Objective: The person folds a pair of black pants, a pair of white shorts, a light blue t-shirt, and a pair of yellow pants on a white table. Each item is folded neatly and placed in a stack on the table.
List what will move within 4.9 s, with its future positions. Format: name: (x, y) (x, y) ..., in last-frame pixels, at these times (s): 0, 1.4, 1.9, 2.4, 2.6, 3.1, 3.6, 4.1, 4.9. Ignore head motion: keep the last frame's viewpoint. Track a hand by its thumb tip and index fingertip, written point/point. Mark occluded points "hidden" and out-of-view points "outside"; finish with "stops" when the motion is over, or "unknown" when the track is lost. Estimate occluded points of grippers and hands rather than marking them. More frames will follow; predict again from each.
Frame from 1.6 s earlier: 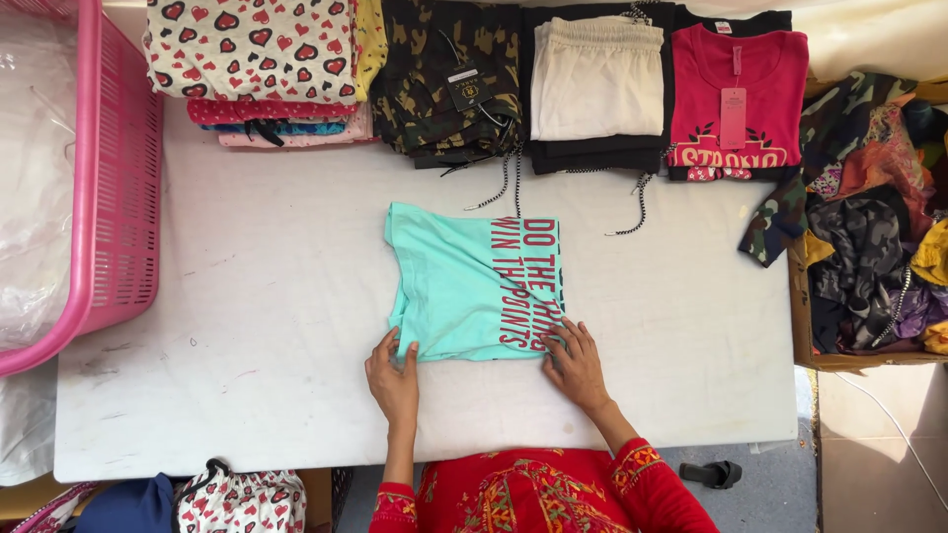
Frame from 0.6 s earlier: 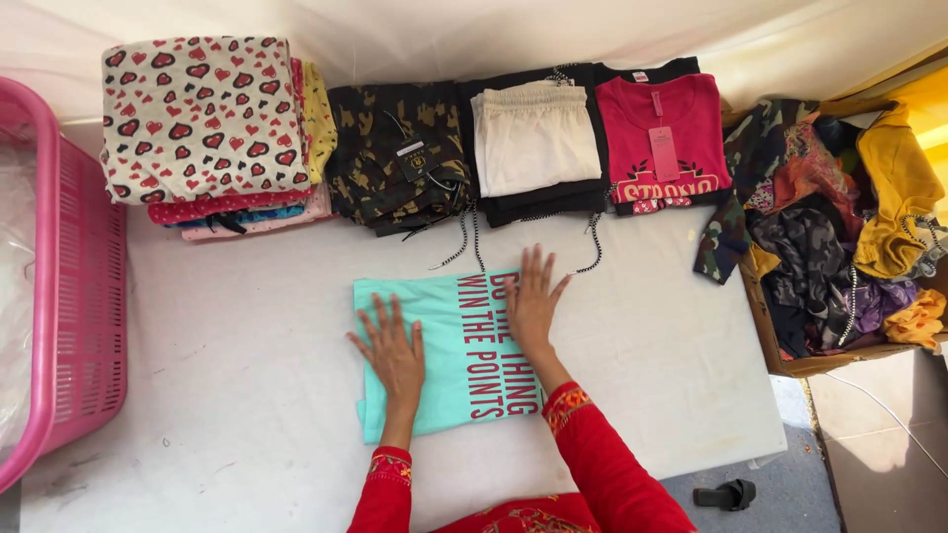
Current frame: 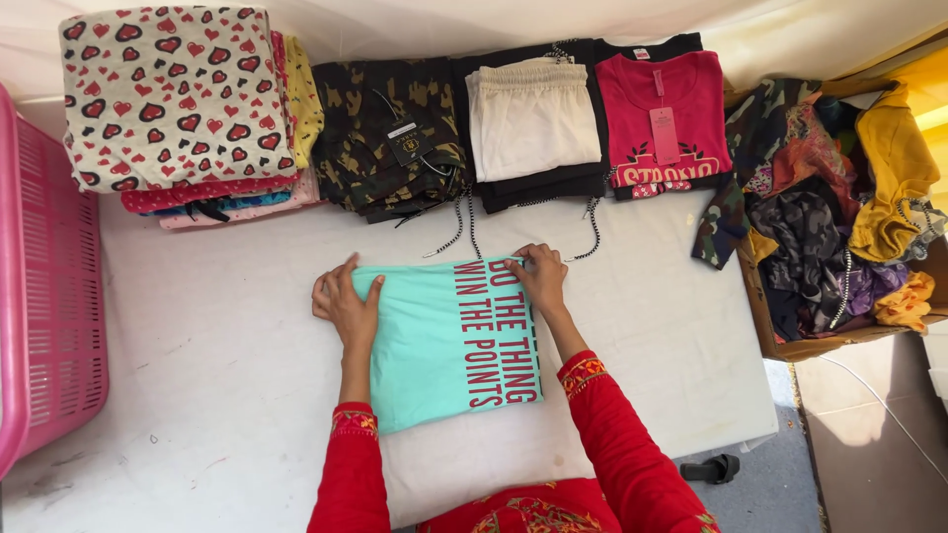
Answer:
light blue printed t-shirt: (449, 341) (437, 349) (503, 344) (481, 355) (471, 350) stops
left hand: (381, 276)/(345, 253) (515, 401)/(506, 357) (567, 381)/(564, 346) (401, 448)/(391, 420) (413, 423)/(382, 403) (410, 424)/(414, 407) (441, 330)/(440, 313) (394, 295)/(393, 279) (385, 381)/(363, 373)
right hand: (506, 263)/(516, 258) (521, 332)/(525, 334) (568, 283)/(567, 276) (412, 356)/(423, 329) (474, 376)/(482, 342) (553, 398)/(551, 388) (565, 304)/(564, 282) (559, 295)/(556, 289) (568, 381)/(582, 370)

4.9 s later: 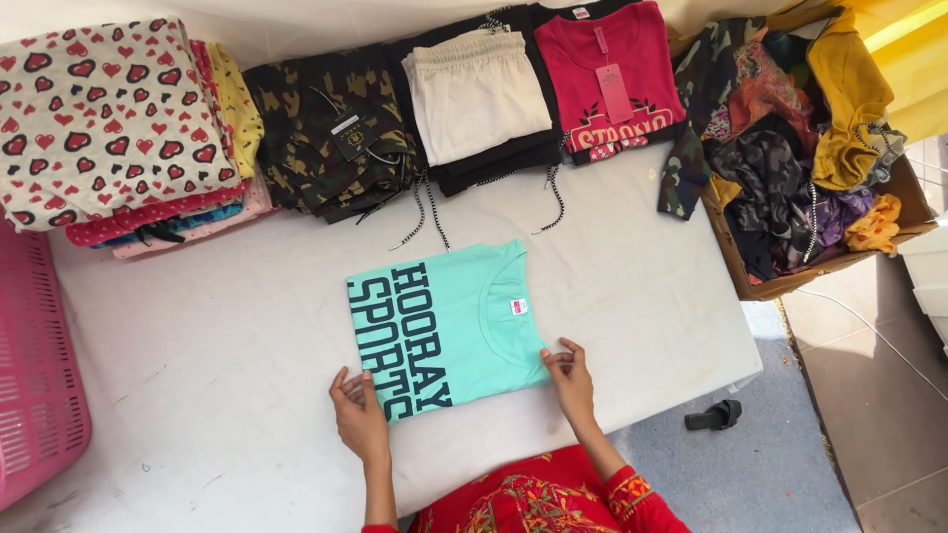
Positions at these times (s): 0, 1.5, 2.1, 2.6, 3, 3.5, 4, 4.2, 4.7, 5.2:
light blue printed t-shirt: (446, 327) (448, 328) (449, 332) (469, 327) (612, 308) (713, 169) (591, 67) (590, 56) (593, 63) (593, 63)
left hand: (368, 371)/(346, 366) (514, 279)/(515, 266) (487, 271)/(482, 232) (497, 253)/(485, 244) (587, 276)/(565, 266) (642, 148)/(627, 145) (527, 25)/(510, 38) (545, 10)/outside (565, 29)/(540, 7) (599, 80)/(574, 50)
right hand: (550, 348)/(563, 336) (528, 360)/(548, 363) (527, 368)/(534, 366) (559, 358)/(555, 348) (711, 318)/(704, 296) (804, 126)/(804, 115) outside outside (589, 32)/outside (606, 66)/(623, 31)

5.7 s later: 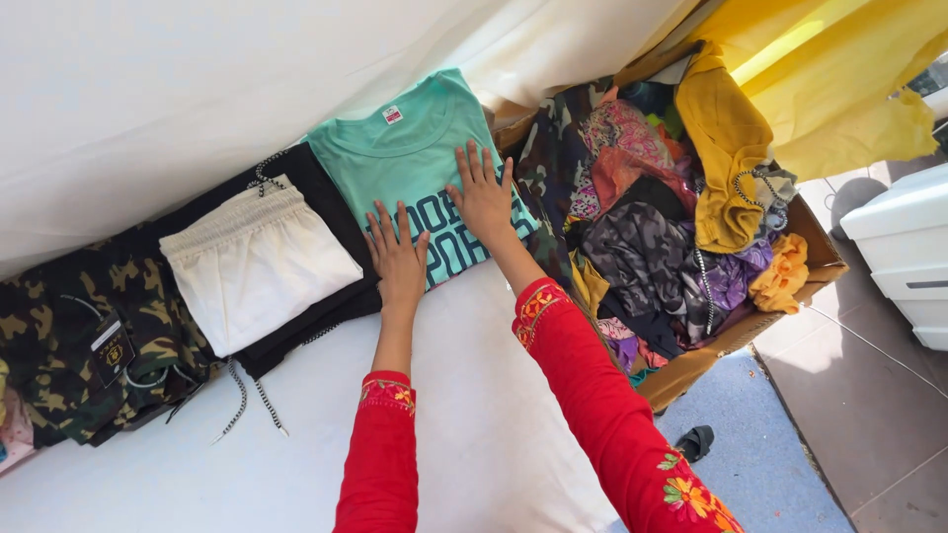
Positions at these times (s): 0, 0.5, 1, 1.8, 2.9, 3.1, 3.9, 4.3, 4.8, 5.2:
yellow cargo pants: (726, 145) (726, 145) (726, 145) (726, 145) (498, 430) (443, 485) (410, 483) (407, 499) (423, 412) (411, 428)
left hand: (427, 232)/(399, 201) outside/(407, 509) outside (319, 497)/(271, 514) outside outside outside outside outside outside
right hand: (446, 188)/(458, 148) (468, 481)/(475, 438) outside (701, 273)/(707, 266) outside outside (537, 500)/(535, 470) (523, 507)/(501, 491) (576, 411)/(571, 384) (546, 434)/(548, 410)

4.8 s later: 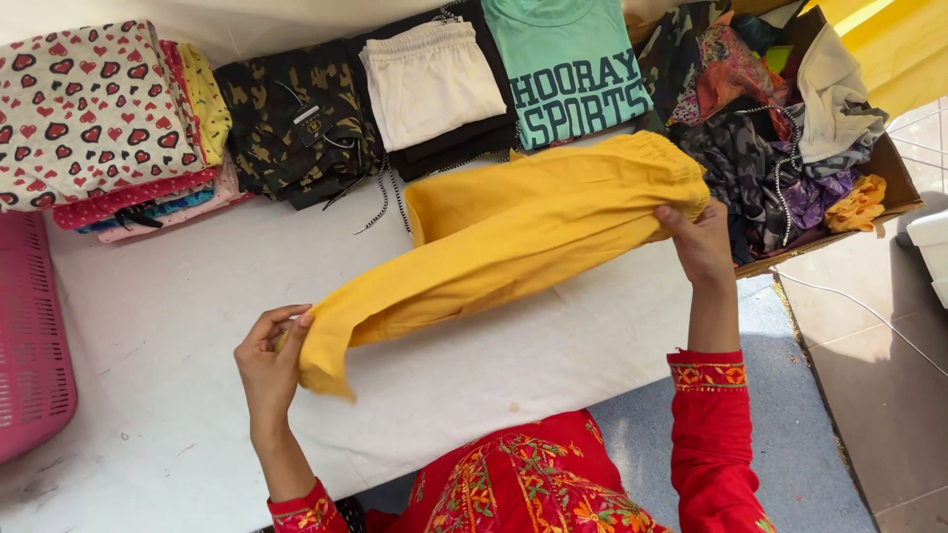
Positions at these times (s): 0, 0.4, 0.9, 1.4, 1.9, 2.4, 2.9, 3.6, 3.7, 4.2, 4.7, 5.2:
yellow cargo pants: (511, 230) (484, 269) (495, 226) (503, 233) (505, 241) (504, 227) (482, 283) (489, 281) (489, 280) (473, 287) (475, 291) (479, 294)
left hand: (308, 313)/(306, 306) (310, 378)/(316, 377) (353, 305)/(329, 306) (387, 287)/(363, 268) (301, 357)/(301, 355) (353, 279)/(345, 277) (352, 369)/(314, 357) (338, 360)/(316, 339) (336, 335)/(320, 320) (336, 284)/(297, 277) (382, 315)/(384, 302) (352, 385)/(355, 371)
right hand: (656, 208)/(654, 191) (603, 290)/(605, 282) (622, 182)/(616, 178) (614, 234)/(614, 242) (643, 236)/(639, 237) (639, 205)/(638, 200) (616, 302)/(623, 289) (563, 339)/(564, 306) (577, 323)/(581, 299) (598, 297)/(598, 294) (603, 311)/(601, 303) (608, 316)/(604, 307)

